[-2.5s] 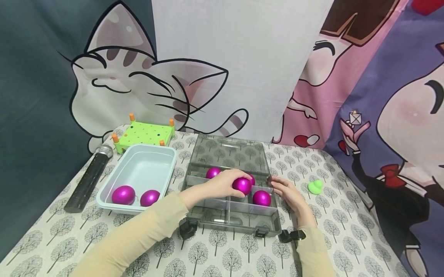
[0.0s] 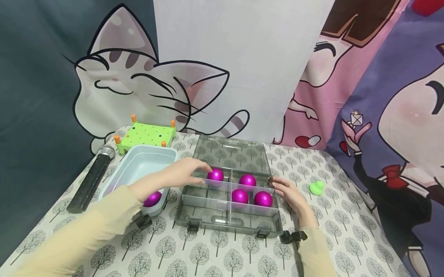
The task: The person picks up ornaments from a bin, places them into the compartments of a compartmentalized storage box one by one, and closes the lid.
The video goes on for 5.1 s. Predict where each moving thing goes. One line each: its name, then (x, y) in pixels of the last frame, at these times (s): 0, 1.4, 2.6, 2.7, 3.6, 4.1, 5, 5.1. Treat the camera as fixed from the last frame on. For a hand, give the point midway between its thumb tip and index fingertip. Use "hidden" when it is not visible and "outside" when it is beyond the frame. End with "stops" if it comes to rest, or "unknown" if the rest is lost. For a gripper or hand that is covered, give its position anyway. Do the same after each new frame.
magenta ball ornament: (152, 199) (152, 199) (152, 198) (152, 198) (153, 181) (166, 162) (200, 162) (205, 162)
left hand: (207, 178) (156, 192) (152, 201) (152, 201) (153, 184) (167, 165) (203, 163) (207, 164)

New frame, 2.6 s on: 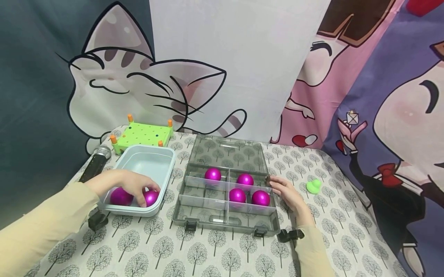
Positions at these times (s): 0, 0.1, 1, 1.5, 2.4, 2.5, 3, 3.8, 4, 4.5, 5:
magenta ball ornament: (149, 199) (149, 199) (150, 181) (163, 162) (198, 162) (202, 162) (216, 174) (220, 186) (220, 186) stops
left hand: (149, 202) (149, 201) (150, 184) (164, 165) (200, 163) (204, 164) (219, 176) (224, 190) (224, 190) stops

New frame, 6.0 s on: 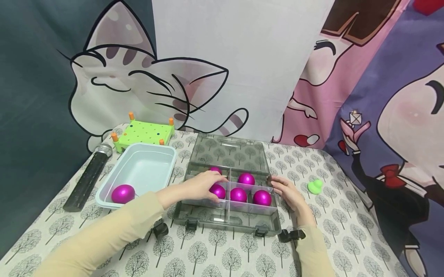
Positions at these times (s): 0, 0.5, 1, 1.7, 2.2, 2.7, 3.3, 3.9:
left hand: (223, 192) (209, 182) (183, 170) (147, 165) (136, 170) (138, 186) (131, 195) (125, 198)

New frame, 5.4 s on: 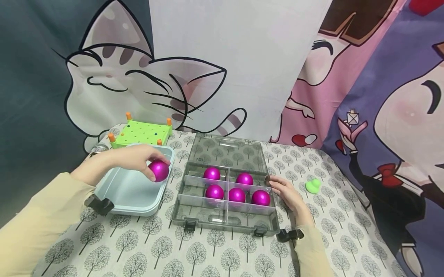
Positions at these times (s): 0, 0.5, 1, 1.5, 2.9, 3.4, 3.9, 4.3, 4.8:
magenta ball ornament: (158, 171) (175, 174) (186, 182) (191, 184) (194, 190) stops
left hand: (161, 173) (177, 176) (189, 185) (193, 188) (200, 166) (196, 141) (197, 137) (196, 142) (195, 147)

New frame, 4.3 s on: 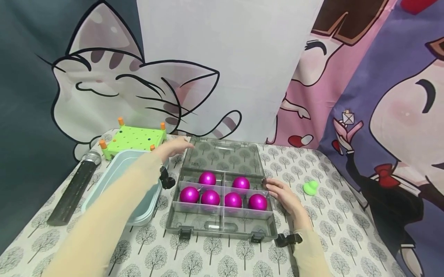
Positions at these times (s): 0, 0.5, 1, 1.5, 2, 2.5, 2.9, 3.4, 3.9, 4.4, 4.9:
translucent gray storage box lid: (223, 157) (223, 157) (223, 157) (224, 152) (225, 145) (227, 143) (228, 146) (227, 153) (227, 161) (226, 171) (224, 190)
left hand: (190, 146) (189, 151) (185, 155) (185, 154) (184, 146) (184, 147) (184, 141) (179, 149) (176, 160) (174, 166) (170, 180)
right hand: (267, 184) (267, 184) (267, 184) (267, 184) (267, 184) (267, 183) (267, 184) (267, 182) (274, 174) (273, 184) (270, 186)

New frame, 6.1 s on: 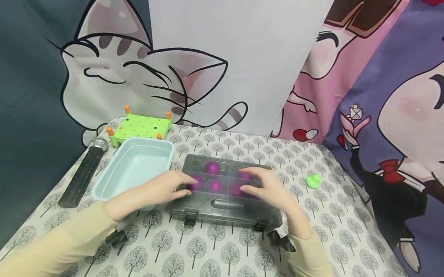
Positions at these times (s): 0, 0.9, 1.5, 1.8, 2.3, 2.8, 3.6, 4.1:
left hand: (192, 189) (188, 218) (189, 215) (189, 217) (191, 215) (191, 215) (235, 198) (259, 224)
right hand: (240, 180) (200, 212) (200, 213) (200, 214) (200, 214) (200, 215) (244, 202) (264, 206)

